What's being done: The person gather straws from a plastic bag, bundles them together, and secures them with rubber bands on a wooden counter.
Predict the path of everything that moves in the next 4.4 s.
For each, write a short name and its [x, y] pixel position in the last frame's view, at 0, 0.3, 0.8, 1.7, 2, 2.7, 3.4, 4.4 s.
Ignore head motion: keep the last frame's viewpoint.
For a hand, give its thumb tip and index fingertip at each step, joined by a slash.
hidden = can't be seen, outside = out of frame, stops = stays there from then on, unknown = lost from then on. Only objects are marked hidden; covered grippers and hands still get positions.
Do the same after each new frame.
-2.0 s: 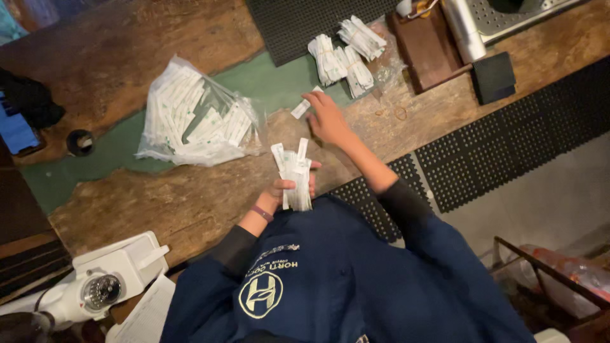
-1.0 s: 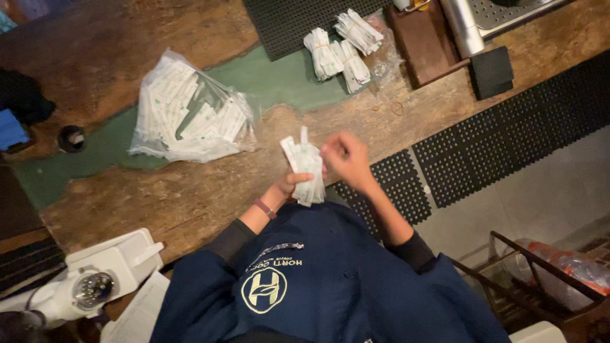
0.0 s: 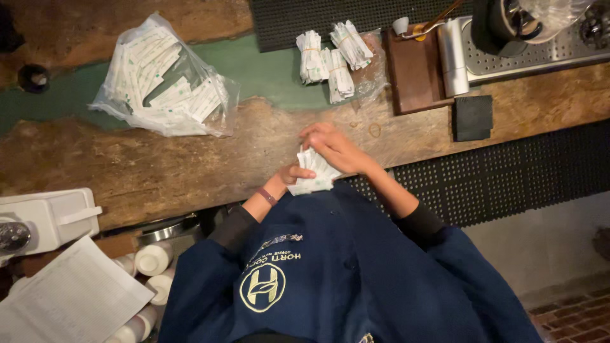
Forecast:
first bundle of paper-wrapped straws: [313, 172] [316, 162] [309, 160] [311, 167] [310, 165] [313, 170] [321, 175] [310, 162]
left hand: [312, 176]/[330, 158] [315, 170]/[330, 157] [315, 168]/[326, 148] [313, 175]/[329, 161] [311, 171]/[329, 161] [298, 148]/[331, 153] [321, 188]/[336, 177] [314, 180]/[327, 166]
right hand: [316, 140]/[307, 145] [339, 159]/[344, 147] [321, 150]/[329, 137] [313, 142]/[302, 135] [311, 140]/[299, 133] [304, 142]/[295, 145] [313, 157]/[313, 155] [373, 140]/[378, 136]

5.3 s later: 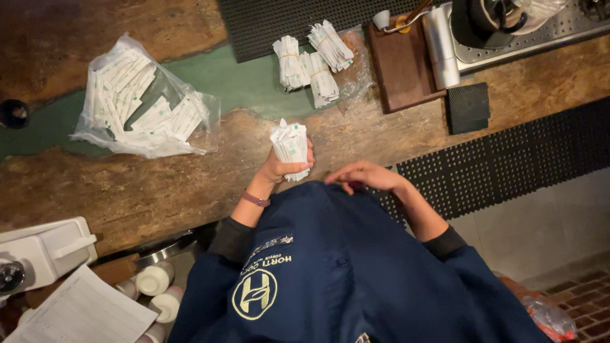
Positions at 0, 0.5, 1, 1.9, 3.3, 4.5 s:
first bundle of paper-wrapped straws: [291, 150] [304, 156] [313, 169] [288, 139] [305, 145] [274, 41]
left hand: [306, 168]/[309, 145] [316, 185]/[322, 149] [319, 192]/[328, 162] [308, 147]/[274, 126] [318, 173]/[312, 143] [129, 92]/[88, 63]
right hand: [341, 178]/[330, 181] [327, 171]/[307, 126] [333, 185]/[300, 148] [344, 137]/[310, 105] [292, 163]/[299, 128] [279, 84]/[293, 55]

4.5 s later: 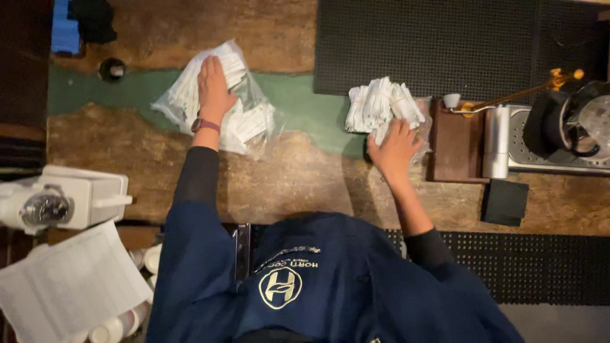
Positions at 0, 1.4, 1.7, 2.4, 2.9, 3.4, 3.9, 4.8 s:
second bundle of paper-wrapped straws: [219, 76] [289, 126] [317, 153] [268, 163] [302, 166] [301, 167] [317, 175] [313, 173]
left hand: [234, 91]/[215, 57] [299, 131]/[298, 113] [320, 149]/[319, 136] [273, 159]/[272, 150] [311, 167]/[306, 154] [312, 167]/[305, 153] [327, 182]/[333, 169] [321, 178]/[330, 170]
right hand: [370, 137]/[396, 119] [350, 177]/[351, 166] [339, 183]/[336, 179] [349, 180]/[353, 169] [334, 178]/[339, 169] [349, 167]/[359, 153] [341, 160]/[340, 160] [352, 152]/[364, 142]

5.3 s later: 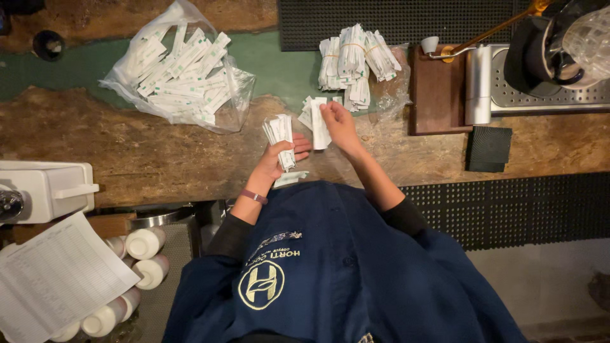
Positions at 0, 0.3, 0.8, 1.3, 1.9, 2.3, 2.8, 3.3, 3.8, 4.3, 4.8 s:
second bundle of paper-wrapped straws: [280, 141] [274, 138] [231, 129] [272, 128] [272, 135] [280, 141] [278, 139] [264, 135] [269, 135] [286, 140] [269, 143]
left hand: [290, 143]/[302, 135] [284, 140]/[294, 131] [243, 127]/[242, 118] [289, 136]/[284, 122] [290, 135]/[286, 130] [295, 142]/[295, 130] [289, 139]/[292, 125] [279, 133]/[280, 124] [284, 136]/[288, 129] [294, 149]/[301, 136] [281, 146]/[293, 138]
right hand: [323, 108]/[320, 114] [321, 108]/[328, 97] [284, 173]/[278, 158] [290, 134]/[301, 108] [310, 112]/[312, 96] [293, 124]/[294, 128] [299, 119]/[300, 122] [310, 108]/[312, 113] [307, 111]/[305, 109] [295, 120]/[294, 118] [309, 107]/[323, 91]

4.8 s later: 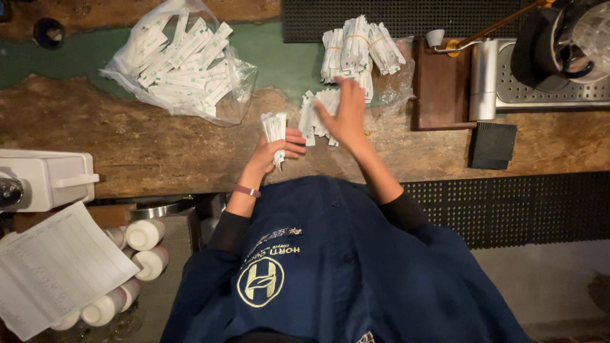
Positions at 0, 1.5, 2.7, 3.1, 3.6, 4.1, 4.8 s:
second bundle of paper-wrapped straws: [274, 136] [282, 136] [327, 116] [324, 100] [318, 100] [318, 107] [325, 125]
left hand: [286, 140]/[298, 133] [292, 138]/[300, 127] [265, 103]/[259, 92] [329, 104]/[314, 104] [329, 107]/[314, 104] [325, 121]/[320, 101] [336, 141]/[332, 106]
right hand: [317, 101]/[332, 85] [288, 124]/[290, 114] [350, 119]/[362, 107] [317, 117]/[337, 101] [312, 121]/[321, 109] [318, 135]/[321, 104] [328, 147]/[339, 107]

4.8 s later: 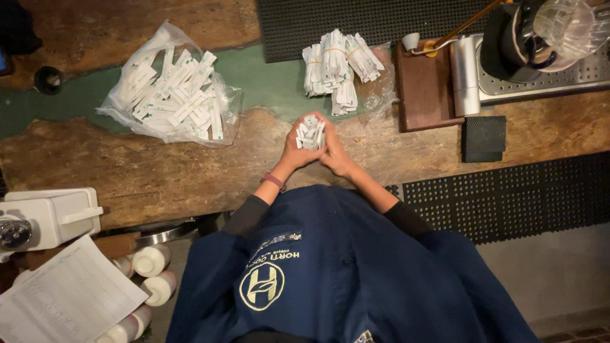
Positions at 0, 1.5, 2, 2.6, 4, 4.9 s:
second bundle of paper-wrapped straws: [310, 133] [335, 179] [335, 176] [320, 173] [299, 128] [338, 156]
tan rubber band: hidden hidden hidden [365, 162] [318, 174] hidden
left hand: [324, 147]/[314, 114] [339, 198]/[347, 169] [339, 205]/[348, 185] [323, 196]/[341, 172] [316, 141]/[314, 124] [339, 160]/[333, 140]
right hand: [316, 154]/[321, 114] [328, 159]/[328, 152] [392, 128]/[379, 125] [365, 164]/[368, 160] [328, 211]/[314, 198] [316, 160]/[325, 146]

